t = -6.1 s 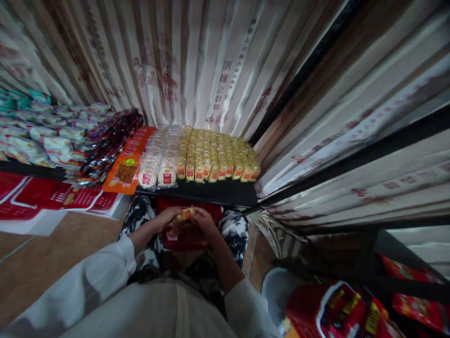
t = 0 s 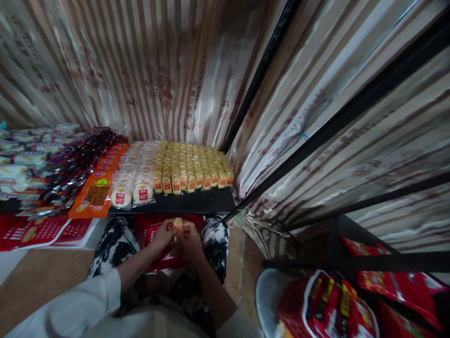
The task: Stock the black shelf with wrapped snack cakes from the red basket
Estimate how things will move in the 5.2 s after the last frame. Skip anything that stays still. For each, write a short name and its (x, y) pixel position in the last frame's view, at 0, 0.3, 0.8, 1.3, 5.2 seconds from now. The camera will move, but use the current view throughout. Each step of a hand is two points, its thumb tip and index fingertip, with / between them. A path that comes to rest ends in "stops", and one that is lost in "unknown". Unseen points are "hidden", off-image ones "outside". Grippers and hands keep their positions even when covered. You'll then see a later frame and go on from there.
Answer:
yellow wrapped snack cake: (178, 226) (193, 212) (218, 193) (230, 184) (222, 181)
left hand: (178, 228)/(177, 223) (193, 213)/(193, 208) (216, 196)/(217, 190) (228, 187)/(229, 183) (178, 244)/(182, 235)
right hand: (180, 232)/(181, 227) (193, 218)/(197, 211) (221, 201)/(223, 193) (226, 197)/(232, 188) (177, 229)/(178, 235)

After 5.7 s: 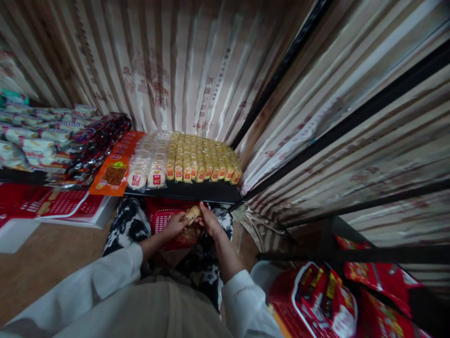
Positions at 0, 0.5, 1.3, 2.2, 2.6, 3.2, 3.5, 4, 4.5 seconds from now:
yellow wrapped snack cake: (193, 213) (202, 199) (218, 190) (226, 185) (224, 180) (224, 178) stops
left hand: (190, 219)/(190, 219) (201, 203)/(201, 200) (215, 186)/(213, 180) (225, 190)/(224, 187) (223, 184)/(223, 183) stops
right hand: (200, 201)/(195, 210) (213, 194)/(209, 198) (227, 191)/(227, 187) (227, 186)/(229, 183) (228, 183)/(229, 180) (228, 182)/(228, 180) (229, 182)/(227, 179) stops

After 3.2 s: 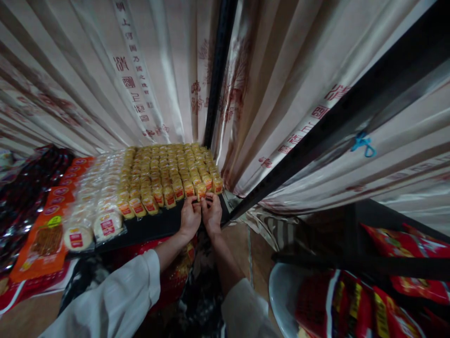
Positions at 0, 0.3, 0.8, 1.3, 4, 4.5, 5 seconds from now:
yellow wrapped snack cake: hidden hidden hidden hidden hidden (172, 240) (149, 257)
right hand: (205, 198)/(206, 195) (206, 199)/(204, 194) (205, 199)/(200, 193) (204, 200)/(199, 194) (174, 259)/(179, 252) (169, 247)/(169, 239) (153, 252)/(153, 257)

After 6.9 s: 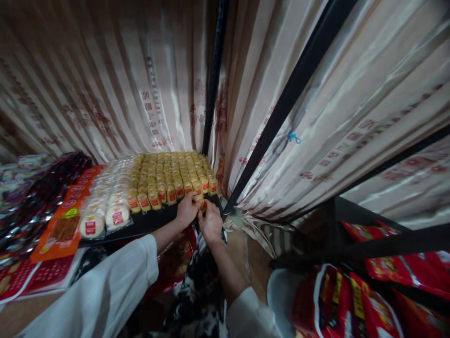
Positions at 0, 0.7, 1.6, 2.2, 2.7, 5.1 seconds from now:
yellow wrapped snack cake: (200, 200) (209, 190) (208, 194) (207, 191) stops
left hand: (199, 202)/(198, 195) (204, 196)/(206, 190) (206, 198)/(208, 190) (199, 195)/(203, 192) (199, 198)/(203, 195) unknown
right hand: (202, 211)/(204, 201) (209, 197)/(210, 193) (208, 199)/(207, 194) stops

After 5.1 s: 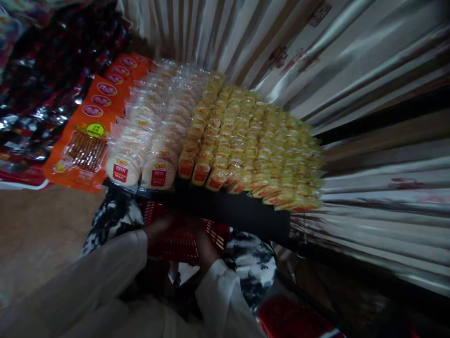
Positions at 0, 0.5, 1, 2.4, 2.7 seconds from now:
yellow wrapped snack cake: hidden hidden (193, 240) (260, 198) (259, 194)

